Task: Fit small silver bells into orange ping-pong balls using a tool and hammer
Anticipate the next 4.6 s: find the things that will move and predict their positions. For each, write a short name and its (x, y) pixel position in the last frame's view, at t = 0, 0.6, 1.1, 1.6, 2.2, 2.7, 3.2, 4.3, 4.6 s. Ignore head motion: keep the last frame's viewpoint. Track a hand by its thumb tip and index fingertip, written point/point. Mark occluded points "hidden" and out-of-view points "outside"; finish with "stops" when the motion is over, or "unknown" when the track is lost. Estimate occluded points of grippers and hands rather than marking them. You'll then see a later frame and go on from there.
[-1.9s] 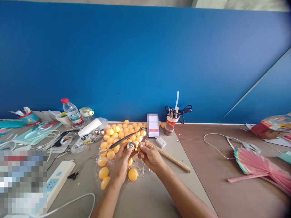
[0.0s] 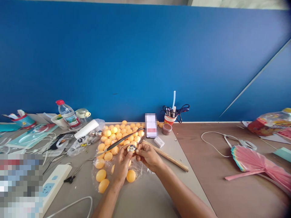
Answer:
silver-studded orange ping-pong ball: (131, 149) (132, 149) (124, 147) (125, 147) (125, 147) (128, 148) (131, 148) stops
left hand: (133, 149)/(132, 146) (134, 149)/(132, 145) (124, 146)/(123, 142) (125, 146)/(124, 142) (126, 146)/(125, 143) (129, 148)/(128, 144) (132, 149)/(130, 144) (135, 151)/(132, 145) (133, 149)/(131, 145)
right hand: (134, 151)/(139, 152) (134, 151)/(139, 151) (133, 166)/(129, 163) (134, 163)/(132, 167) (137, 150)/(138, 151) (134, 152)/(136, 150) (133, 151)/(136, 152) stops

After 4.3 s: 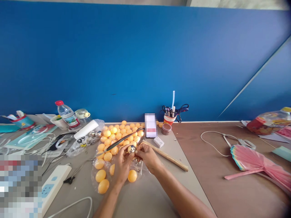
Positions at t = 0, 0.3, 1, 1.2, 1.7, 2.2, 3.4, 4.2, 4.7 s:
silver-studded orange ping-pong ball: (131, 150) (131, 149) (124, 147) (125, 147) (126, 147) (126, 147) (130, 148) stops
left hand: (135, 151)/(131, 145) (133, 149)/(131, 145) (126, 147)/(123, 143) (126, 147)/(123, 143) (126, 148)/(125, 142) (126, 147)/(125, 142) (129, 150)/(127, 144) stops
right hand: (133, 152)/(138, 152) (133, 150)/(138, 151) (138, 159)/(136, 160) (139, 162)/(137, 160) (140, 157)/(136, 156) (140, 158)/(135, 159) (134, 153)/(135, 153) (133, 152)/(135, 153) (132, 151)/(136, 153)

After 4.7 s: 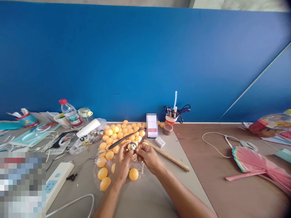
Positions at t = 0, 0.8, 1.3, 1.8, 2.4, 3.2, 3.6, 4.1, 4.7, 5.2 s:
right hand: (134, 150)/(138, 152) (135, 150)/(139, 152) (136, 150)/(139, 152) (136, 153)/(139, 153) (143, 160)/(139, 161) (141, 153)/(141, 153) (139, 146)/(138, 148) (137, 149)/(138, 149) (137, 150)/(138, 151) (136, 151)/(139, 151)

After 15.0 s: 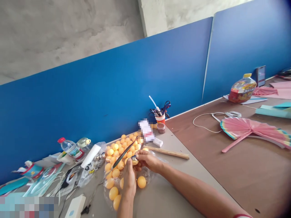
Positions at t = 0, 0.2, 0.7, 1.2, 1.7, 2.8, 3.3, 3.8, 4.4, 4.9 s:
silver-studded orange ping-pong ball: (135, 160) (135, 160) (133, 158) (129, 158) (129, 157) (125, 161) (125, 163) (126, 164) (126, 166) (124, 167)
wooden-handled hammer: (165, 152) (165, 152) (165, 152) (165, 152) (165, 152) (156, 162) (152, 161) (144, 164) (144, 160) (143, 160)
right hand: (135, 154)/(137, 158) (136, 151)/(137, 157) (140, 147)/(142, 150) (142, 157)/(140, 154) (150, 149)/(148, 147) (138, 155)/(138, 158) (137, 155)/(135, 157) (135, 157)/(137, 161) (137, 155)/(136, 155) (136, 156)/(136, 156)

